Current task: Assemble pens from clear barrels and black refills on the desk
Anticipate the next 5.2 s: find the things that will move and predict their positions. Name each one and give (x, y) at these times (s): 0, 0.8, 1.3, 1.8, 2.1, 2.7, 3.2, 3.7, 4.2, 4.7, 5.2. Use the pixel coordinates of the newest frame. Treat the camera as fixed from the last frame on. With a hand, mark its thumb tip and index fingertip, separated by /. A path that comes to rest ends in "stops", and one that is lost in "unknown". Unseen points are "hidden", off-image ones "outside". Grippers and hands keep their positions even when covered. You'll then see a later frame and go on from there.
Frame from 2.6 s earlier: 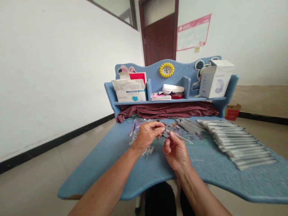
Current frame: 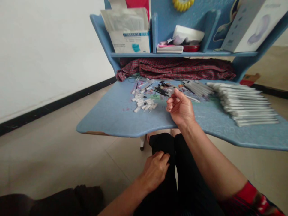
clear pen barrel with refill: (185, 97) (185, 94) (190, 85) (175, 78) (174, 80) (173, 90) (174, 91) (175, 89) stops
small dark pen tip: hidden (160, 122) (174, 76) (170, 79) (168, 81) (165, 83) (167, 86) (169, 83) (169, 82) hidden hidden
left hand: (166, 162)/(169, 157) (162, 126)/(161, 129) (176, 74)/(174, 76) (169, 71)/(167, 72) (166, 76)/(164, 77) (168, 85)/(166, 85) (170, 88)/(168, 87) (171, 83)/(169, 85) stops
right hand: (175, 90)/(173, 96) (174, 87)/(172, 93) (176, 75)/(172, 83) (174, 84)/(172, 81) (176, 86)/(172, 88) (176, 92)/(175, 96) (177, 93)/(176, 98) (179, 92)/(175, 95) (180, 91)/(174, 93) (179, 90)/(174, 89) (177, 90)/(176, 92)

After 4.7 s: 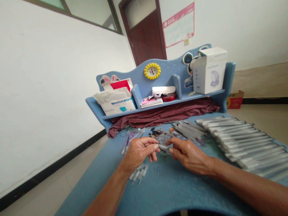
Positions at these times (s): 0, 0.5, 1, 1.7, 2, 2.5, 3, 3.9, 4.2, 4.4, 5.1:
clear pen barrel with refill: (167, 149) (167, 149) (168, 150) (168, 150) (167, 151) (167, 151) (168, 155) (185, 154) (184, 152) (183, 150) (176, 140)
left hand: (159, 146)/(159, 145) (160, 146)/(159, 144) (160, 147)/(160, 145) (161, 147)/(160, 146) (162, 149)/(161, 147) (161, 150)/(161, 147) (162, 153)/(163, 150) (148, 180)/(142, 179) (150, 171)/(148, 177) (161, 164)/(161, 165) (169, 161)/(168, 160)
right hand: (171, 151)/(167, 149) (169, 151)/(169, 152) (170, 151)/(172, 155) (168, 152)/(169, 152) (167, 151)/(171, 159) (165, 152)/(170, 157) (167, 153)/(172, 162) (171, 143)/(179, 156) (171, 142)/(180, 155) (172, 138)/(177, 146) (176, 135)/(178, 137)

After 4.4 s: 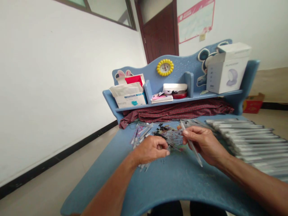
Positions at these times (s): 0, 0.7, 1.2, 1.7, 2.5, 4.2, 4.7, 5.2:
clear pen barrel with refill: (191, 143) (185, 134) (186, 131) (186, 132) (182, 133) hidden hidden hidden
translucent pen cap: hidden (173, 148) (171, 140) (174, 140) (172, 137) hidden hidden hidden
left hand: (169, 154)/(168, 155) (177, 152)/(175, 152) (172, 141)/(169, 147) (174, 142)/(171, 147) (173, 139)/(166, 146) (147, 146)/(146, 149) (154, 147)/(155, 149) unknown
right hand: (182, 132)/(186, 140) (186, 129)/(187, 131) (186, 129)/(186, 130) (185, 130)/(186, 130) (181, 142)/(177, 140) unknown

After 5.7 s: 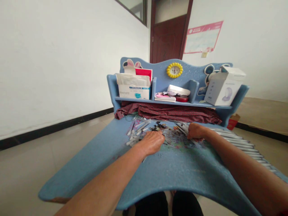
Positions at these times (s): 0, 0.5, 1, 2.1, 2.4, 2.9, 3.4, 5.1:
clear pen barrel: hidden hidden (181, 127) (179, 136) (176, 138) (177, 138) (177, 136) (184, 129)
black pen refill: hidden hidden hidden (155, 114) (157, 115) (159, 116) (172, 128) hidden
left hand: (158, 141)/(159, 144) (161, 143)/(162, 146) (161, 141)/(162, 147) (155, 111)/(153, 113) (157, 112)/(154, 113) (157, 113)/(155, 113) (169, 125)/(168, 125) (164, 124)/(163, 125)
right hand: (190, 138)/(194, 142) (192, 136)/(192, 139) (183, 135)/(177, 126) (179, 140)/(175, 140) (177, 140)/(174, 141) (177, 140)/(174, 141) (178, 139)/(175, 139) (188, 130)/(183, 130)

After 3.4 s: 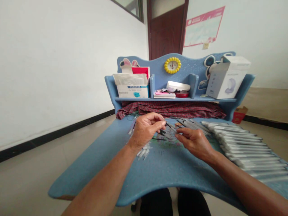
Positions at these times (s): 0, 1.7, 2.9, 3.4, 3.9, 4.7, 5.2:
clear pen barrel: (176, 133) (184, 125) (181, 127) (181, 128) (180, 129) (178, 126) (179, 125)
left hand: (166, 123)/(165, 123) (163, 121)/(163, 123) (180, 123)/(177, 125) (178, 125)/(176, 127) (178, 127)/(175, 129) (175, 123)/(172, 129) (175, 124)/(174, 126)
right hand: (177, 136)/(174, 136) (187, 127)/(183, 127) (187, 130)/(185, 133) (186, 131)/(185, 135) (184, 133)/(183, 136) (183, 130)/(181, 132) (183, 130)/(182, 135)

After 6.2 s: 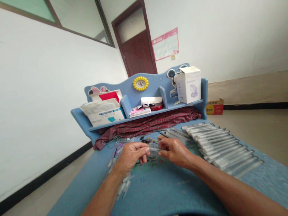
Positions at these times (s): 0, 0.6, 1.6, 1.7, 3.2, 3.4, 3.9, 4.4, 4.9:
clear pen barrel: (156, 150) (155, 151) (156, 152) (156, 151) (155, 152) (157, 153) (157, 152) (159, 149) (160, 144)
left hand: (150, 148)/(151, 152) (150, 149)/(150, 152) (150, 149)/(150, 153) (150, 150)/(150, 153) (151, 151)/(152, 154) (151, 151)/(152, 155) (148, 157)/(148, 160) (134, 174)/(133, 178) (130, 179)/(131, 184)
right hand: (160, 153)/(159, 152) (158, 153)/(158, 155) (158, 155)/(159, 153) (159, 153)/(160, 157) (156, 155)/(160, 158) (157, 158)/(161, 157) (157, 152)/(162, 160) (159, 150)/(163, 157) (160, 147)/(159, 151)

